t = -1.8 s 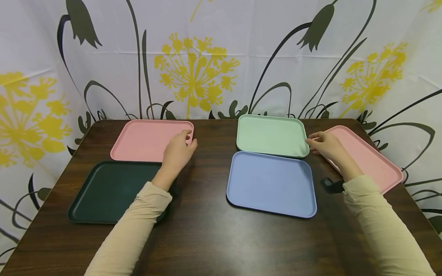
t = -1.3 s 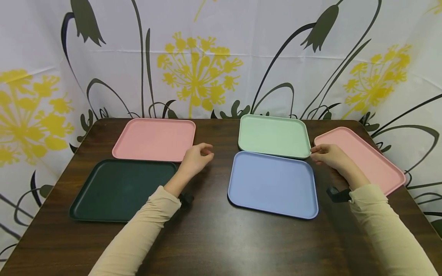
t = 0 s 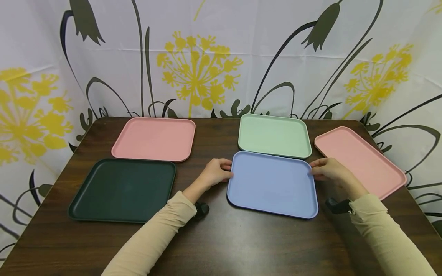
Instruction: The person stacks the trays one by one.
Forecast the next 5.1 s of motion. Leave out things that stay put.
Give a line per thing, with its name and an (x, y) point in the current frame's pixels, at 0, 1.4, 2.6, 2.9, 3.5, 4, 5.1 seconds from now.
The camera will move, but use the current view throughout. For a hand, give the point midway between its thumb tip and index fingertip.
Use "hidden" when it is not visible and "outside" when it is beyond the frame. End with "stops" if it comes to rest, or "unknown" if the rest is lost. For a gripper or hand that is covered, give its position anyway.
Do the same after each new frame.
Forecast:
light blue tray: (272, 184) (253, 181) (240, 181) stops
left hand: (224, 168) (205, 167) (192, 169) stops
right hand: (298, 169) (278, 164) (266, 164) (267, 163) (289, 144) (301, 144) (299, 149)

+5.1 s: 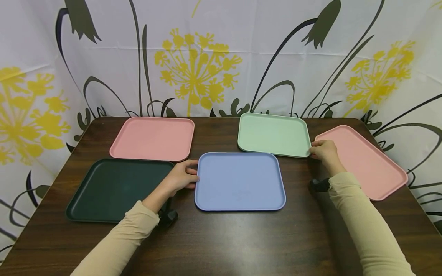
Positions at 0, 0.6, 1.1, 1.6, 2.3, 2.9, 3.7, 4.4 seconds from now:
mint green tray: (274, 135) (274, 134) (275, 132) (276, 130) (273, 129) (269, 128) (256, 132) (250, 138)
left hand: (191, 169) (191, 169) (191, 169) (192, 168) (193, 140) (211, 135) (208, 133) (202, 137)
right hand: (299, 149) (300, 144) (302, 140) (301, 137) (298, 136) (295, 135) (284, 137) (280, 138)

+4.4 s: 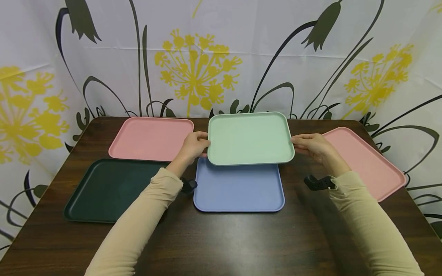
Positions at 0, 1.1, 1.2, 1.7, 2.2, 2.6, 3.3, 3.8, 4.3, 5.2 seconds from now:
mint green tray: (250, 139) (244, 155) (244, 156) (241, 164) (240, 170) (239, 173) (239, 176) (239, 177) (239, 180) (240, 167)
left hand: (201, 138) (195, 145) (195, 146) (193, 152) (193, 158) (192, 157) (193, 160) (192, 159) (192, 162) (193, 153)
right hand: (279, 140) (273, 150) (274, 151) (271, 159) (270, 164) (269, 165) (269, 167) (266, 160) (267, 160) (267, 152)

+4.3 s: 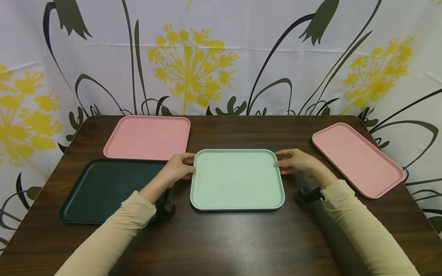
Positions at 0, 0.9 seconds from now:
mint green tray: (237, 179) (238, 166)
left hand: (189, 161) (190, 151)

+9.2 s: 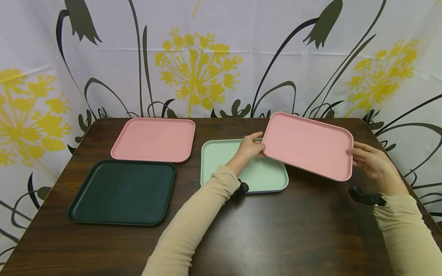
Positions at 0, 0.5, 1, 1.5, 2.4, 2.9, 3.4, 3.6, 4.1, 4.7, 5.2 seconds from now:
pink tray: (308, 146) (301, 144) (293, 144) (281, 145) (260, 152) (252, 156) (247, 159) (245, 160) (243, 163) stops
left hand: (254, 140) (249, 142) (241, 141) (229, 140) (210, 149) (203, 150) (197, 154) (196, 155) stops

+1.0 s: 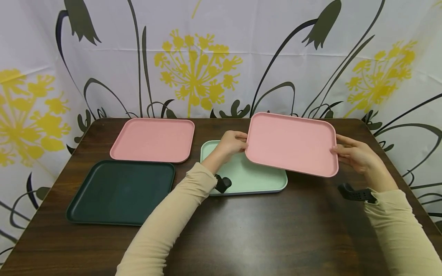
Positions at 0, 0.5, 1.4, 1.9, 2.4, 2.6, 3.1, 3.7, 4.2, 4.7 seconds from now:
pink tray: (292, 144) (280, 146) (260, 152) (251, 157) (246, 159) (244, 161) (242, 163) stops
left hand: (240, 141) (229, 141) (209, 149) (202, 150) (196, 154) (195, 156) (194, 157) (195, 158) (193, 157) (173, 142)
right hand: (317, 139) (308, 141) (288, 144) (279, 148) (273, 151) (272, 153) (270, 155) stops

